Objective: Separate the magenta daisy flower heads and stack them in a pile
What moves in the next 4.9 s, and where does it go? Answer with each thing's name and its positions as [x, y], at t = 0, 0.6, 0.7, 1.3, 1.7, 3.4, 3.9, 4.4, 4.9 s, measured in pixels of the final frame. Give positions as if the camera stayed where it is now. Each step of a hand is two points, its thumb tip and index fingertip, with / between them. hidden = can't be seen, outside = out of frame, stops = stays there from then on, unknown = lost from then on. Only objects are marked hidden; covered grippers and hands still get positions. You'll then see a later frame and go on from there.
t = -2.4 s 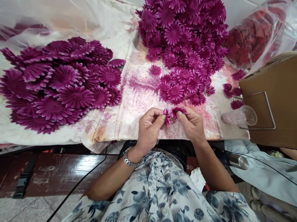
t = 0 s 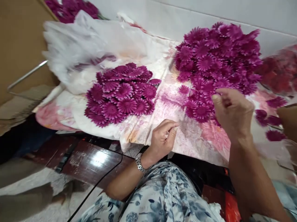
stack of magenta daisy flower heads: [141, 107] [146, 102] [157, 102] [175, 120] hidden hidden hidden [191, 113] [185, 113]
small clump of magenta daisy flower heads: hidden hidden hidden hidden hidden hidden [201, 132] [202, 126] [202, 126]
left hand: [177, 129]/[182, 127] [137, 111]/[136, 104] [140, 110]/[139, 104] [172, 100]/[176, 113] [196, 94]/[197, 86] [194, 89]/[203, 82] [194, 90]/[204, 82] [193, 98]/[201, 97] [184, 103]/[194, 98]
right hand: [213, 96]/[214, 91] [151, 98]/[155, 101] [162, 99]/[166, 103] [189, 134]/[183, 130] [204, 102]/[188, 89] [207, 93]/[200, 74] [210, 92]/[203, 68] [217, 79]/[201, 65] [190, 116]/[190, 107]

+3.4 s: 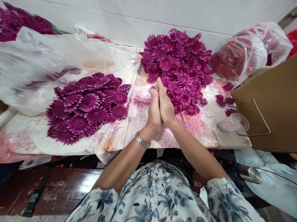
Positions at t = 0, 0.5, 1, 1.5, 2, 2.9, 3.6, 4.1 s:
stack of magenta daisy flower heads: hidden hidden [159, 110] [152, 111] [159, 112] [155, 126] [142, 121] [142, 121]
small clump of magenta daisy flower heads: hidden [166, 124] [165, 118] [165, 118] [165, 118] hidden [167, 120] [165, 120]
left hand: [153, 89]/[162, 81] [151, 90]/[162, 81] [157, 97]/[162, 95] [149, 102]/[156, 97] [151, 113]/[154, 115] [161, 125]/[162, 119] [144, 120]/[144, 114] [145, 120]/[145, 114]
right hand: [162, 90]/[156, 75] [162, 89]/[156, 70] [170, 77]/[159, 67] [158, 113]/[156, 105] [166, 114]/[162, 112] [162, 123]/[159, 121] [165, 126]/[165, 111] [164, 123]/[164, 119]

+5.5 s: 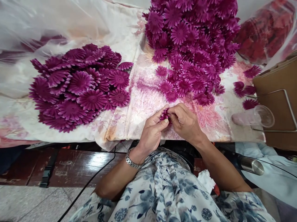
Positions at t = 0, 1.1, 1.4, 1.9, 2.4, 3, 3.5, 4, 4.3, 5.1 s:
stack of magenta daisy flower heads: [165, 115] [166, 114] [164, 109] [168, 98] [170, 92] [170, 92] [169, 93] [168, 89] stops
left hand: [171, 119]/[172, 106] [165, 112]/[168, 106] [164, 108]/[167, 103] [168, 94]/[172, 91] [170, 91]/[171, 90] [168, 89]/[169, 91] [168, 87]/[169, 88] [165, 81]/[167, 85] [171, 84]/[171, 86] [168, 86]/[168, 89]
right hand: [171, 113]/[167, 116] [197, 72]/[192, 77] [167, 105]/[170, 104] [203, 57]/[206, 47] [181, 82]/[180, 88] [180, 80]/[178, 85] [164, 95]/[169, 96] [174, 79]/[171, 85] [169, 83]/[168, 89] [169, 84]/[171, 90]

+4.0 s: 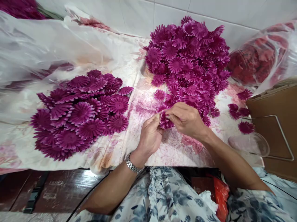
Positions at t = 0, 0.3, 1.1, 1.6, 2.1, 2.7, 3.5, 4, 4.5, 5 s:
magenta daisy flower head: hidden hidden hidden hidden hidden [170, 110] [180, 98] hidden hidden hidden
left hand: [163, 113]/[165, 116] [169, 117]/[168, 117] [166, 117]/[166, 119] [164, 117]/[163, 120] [163, 118]/[164, 118] [162, 114]/[161, 121] [157, 111]/[161, 113] [164, 116]/[163, 115] [167, 120]/[166, 115] [161, 116]/[158, 119]
right hand: [172, 111]/[168, 115] [167, 114]/[166, 119] [167, 114]/[169, 119] [163, 118]/[167, 119] [183, 90]/[188, 83] [174, 105]/[175, 112] [183, 95]/[184, 102] [189, 83]/[192, 78] [168, 115]/[168, 120] [170, 113]/[173, 116]

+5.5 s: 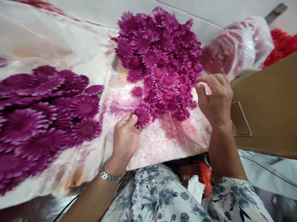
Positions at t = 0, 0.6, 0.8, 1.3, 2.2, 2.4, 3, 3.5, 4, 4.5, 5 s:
stack of magenta daisy flower heads: [142, 117] [146, 118] [146, 118] [147, 119] [147, 122] [146, 122] [148, 122] [141, 121] [151, 121] [154, 127] [151, 126]
left hand: [140, 115]/[136, 117] [142, 116]/[143, 115] [143, 115]/[143, 117] [146, 117]/[145, 120] [148, 118]/[144, 129] [146, 119]/[142, 127] [147, 119]/[144, 120] [140, 118]/[137, 115] [154, 122]/[152, 125] [155, 125]/[155, 126] [151, 121]/[149, 123]
right hand: [199, 84]/[196, 79] [220, 132]/[222, 127] [232, 125]/[236, 125] [156, 124]/[151, 119] [148, 117]/[150, 121] [151, 117]/[147, 120] [146, 125]/[143, 120] [156, 118]/[155, 117] [157, 120]/[150, 112] [155, 125]/[157, 122] [155, 128]/[159, 129]

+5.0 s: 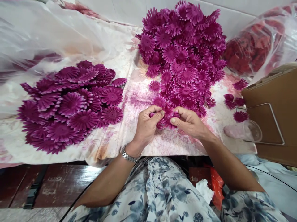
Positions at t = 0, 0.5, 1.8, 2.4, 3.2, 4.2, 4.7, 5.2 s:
stack of magenta daisy flower heads: [167, 117] [165, 117] [162, 112] [161, 110] [160, 117] [161, 109] [163, 110] [161, 114]
left hand: [166, 112]/[164, 114] [168, 112]/[163, 114] [164, 112]/[157, 110] [164, 109]/[160, 110] [163, 107]/[163, 112] [164, 117]/[167, 101] [167, 111]/[166, 99] [169, 112]/[166, 110]
right hand: [170, 119]/[173, 121] [166, 122]/[171, 123] [207, 58]/[202, 82] [166, 108]/[168, 113] [163, 97]/[167, 103] [163, 109]/[164, 110] [167, 108]/[163, 109] [173, 111]/[165, 109]

